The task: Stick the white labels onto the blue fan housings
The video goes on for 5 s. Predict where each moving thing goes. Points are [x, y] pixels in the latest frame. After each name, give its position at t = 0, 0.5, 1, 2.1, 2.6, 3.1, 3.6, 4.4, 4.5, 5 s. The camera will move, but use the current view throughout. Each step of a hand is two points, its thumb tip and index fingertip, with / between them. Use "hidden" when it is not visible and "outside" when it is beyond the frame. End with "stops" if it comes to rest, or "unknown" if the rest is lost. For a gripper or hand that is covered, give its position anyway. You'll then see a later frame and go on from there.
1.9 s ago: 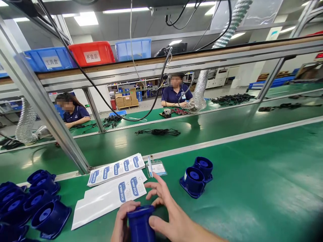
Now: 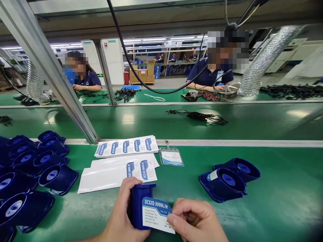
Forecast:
blue fan housing: [143, 206] [143, 207] [143, 207] [143, 207] [143, 207] [143, 206] [142, 207] [143, 208] [144, 210] [149, 218]
white and blue label: [157, 214] [157, 216] [156, 216] [156, 215] [156, 214] [156, 214] [156, 214] [156, 213] [157, 216] [164, 229]
left hand: [148, 219]/[140, 184] [149, 219]/[141, 184] [149, 218]/[141, 184] [148, 217]/[141, 183] [149, 218]/[141, 184] [148, 218]/[141, 184] [148, 218]/[141, 185] [148, 218]/[142, 185] [148, 218]/[143, 187] [155, 223]/[155, 200]
right hand: [165, 217]/[170, 223] [164, 219]/[170, 225] [163, 222]/[169, 225] [164, 214]/[170, 224] [163, 213]/[169, 224] [163, 214]/[169, 224] [162, 216]/[170, 224] [164, 197]/[164, 191] [162, 200]/[160, 183] [152, 223]/[150, 188]

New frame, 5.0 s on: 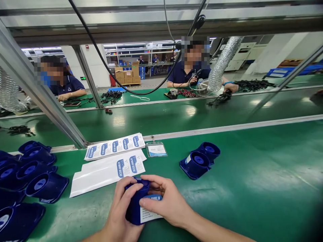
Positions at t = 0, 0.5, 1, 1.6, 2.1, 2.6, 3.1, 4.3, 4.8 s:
blue fan housing: [138, 202] [139, 203] [141, 205] [140, 189] [140, 195] [140, 196] [139, 200] stops
white and blue label: [150, 208] [150, 206] [151, 211] [145, 188] [145, 192] [144, 197] [144, 201] stops
left hand: [144, 206]/[141, 186] [142, 207]/[141, 187] [146, 208]/[140, 187] [136, 197]/[127, 172] [138, 200]/[137, 183] [139, 202]/[136, 183] [142, 207]/[137, 190] [145, 207]/[143, 190] [146, 206]/[142, 183]
right hand: [140, 205]/[138, 178] [140, 227]/[141, 181] [142, 203]/[144, 182] [144, 211]/[141, 179] [147, 208]/[141, 178] [144, 212]/[141, 182] [145, 217]/[141, 185] [148, 220]/[142, 190] [148, 217]/[142, 188]

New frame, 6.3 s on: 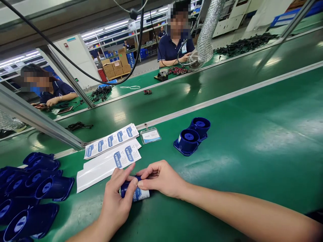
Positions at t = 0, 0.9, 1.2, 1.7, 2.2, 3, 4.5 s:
blue fan housing: [135, 188] [134, 193] [135, 193] [136, 192] [140, 197] [136, 189] [129, 185]
white and blue label: [140, 194] [140, 192] [140, 191] [141, 192] [145, 204] [141, 195] [131, 188]
left hand: [136, 180]/[136, 164] [120, 184]/[129, 164] [121, 184]/[126, 161] [122, 191]/[124, 162] [128, 196]/[127, 168] [104, 191]/[115, 161] [121, 174]/[122, 158]
right hand: [139, 192]/[141, 180] [136, 204]/[131, 183] [134, 208]/[131, 185] [130, 216]/[133, 192] [133, 200]/[133, 192] [140, 183]/[129, 175] [137, 192]/[127, 170]

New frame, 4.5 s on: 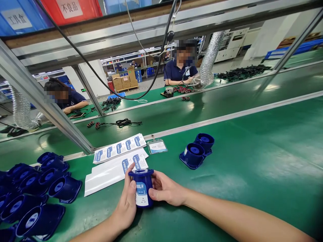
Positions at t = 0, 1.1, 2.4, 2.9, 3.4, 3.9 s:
blue fan housing: [142, 188] [141, 186] [138, 185] [161, 184] [174, 171] [185, 159]
white label backing sheet: [115, 175] [115, 175] [115, 175] [115, 175] [122, 169] [119, 183]
left hand: [132, 179]/[132, 165] [146, 198]/[130, 165] [150, 203]/[132, 173] [135, 181]/[132, 165] [121, 175]/[124, 159] [133, 178]/[140, 171]
right hand: [149, 196]/[138, 176] [146, 199]/[138, 178] [148, 199]/[143, 198] [157, 201]/[146, 169] [169, 161]/[162, 150] [156, 179]/[152, 183]

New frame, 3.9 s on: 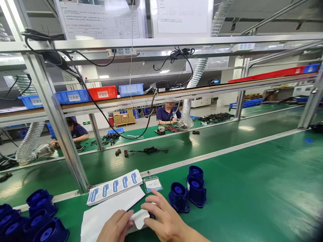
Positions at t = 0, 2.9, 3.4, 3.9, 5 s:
blue fan housing: [51, 233] [144, 227] [138, 227] [133, 227] [129, 224]
white and blue label: [140, 218] hidden [147, 189] [142, 193] hidden
right hand: [151, 216]/[148, 222] outside/[145, 196] [155, 208]/[147, 191] outside/[146, 193] unknown

